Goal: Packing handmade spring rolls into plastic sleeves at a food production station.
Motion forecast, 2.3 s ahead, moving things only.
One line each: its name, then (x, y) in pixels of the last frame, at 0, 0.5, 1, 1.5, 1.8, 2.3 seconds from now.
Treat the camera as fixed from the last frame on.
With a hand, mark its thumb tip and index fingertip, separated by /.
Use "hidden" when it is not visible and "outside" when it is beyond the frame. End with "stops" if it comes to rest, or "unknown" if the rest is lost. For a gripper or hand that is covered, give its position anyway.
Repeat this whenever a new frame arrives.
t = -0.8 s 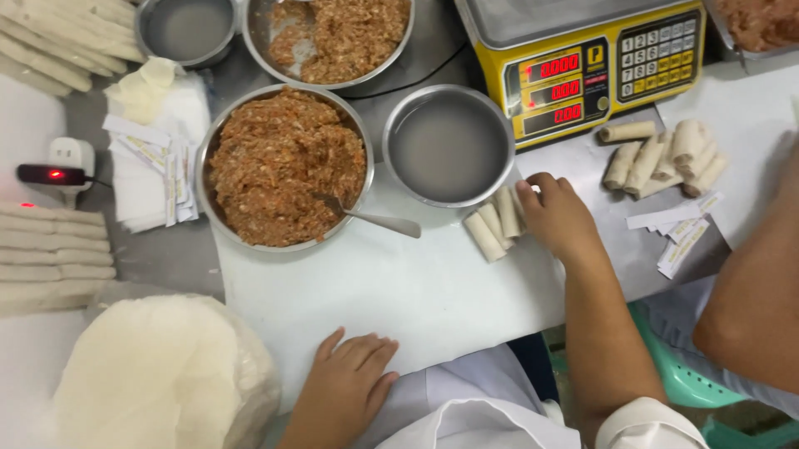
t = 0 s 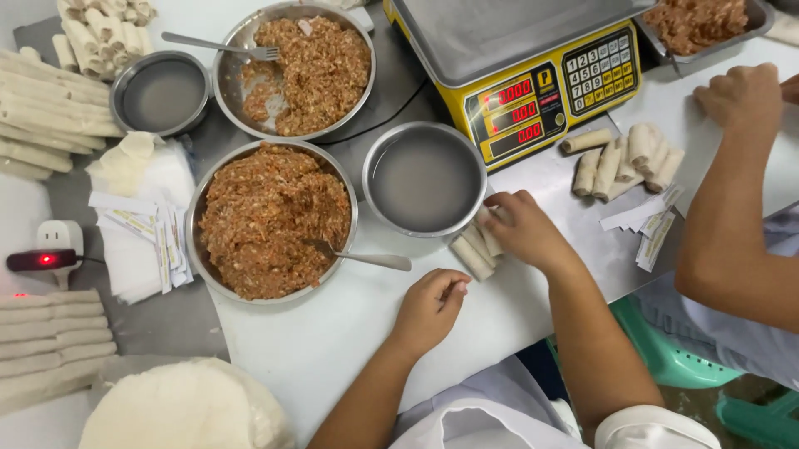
pair of short spring rolls: hidden (545, 222) (487, 39) stops
bunch of four short spring rolls: (477, 247) (477, 247) (477, 247) (477, 246) (475, 258) (477, 279)
left hand: (461, 283)/(467, 281) (458, 294)/(466, 289) (456, 291)/(462, 285) (459, 292)/(466, 285) (458, 293)/(464, 285) (461, 290)/(448, 257)
right hand: (485, 218)/(488, 203) (563, 200)/(562, 193) (478, 17)/(488, 3) (473, 244)/(476, 217) (462, 266)/(479, 236) (460, 282)/(468, 260)

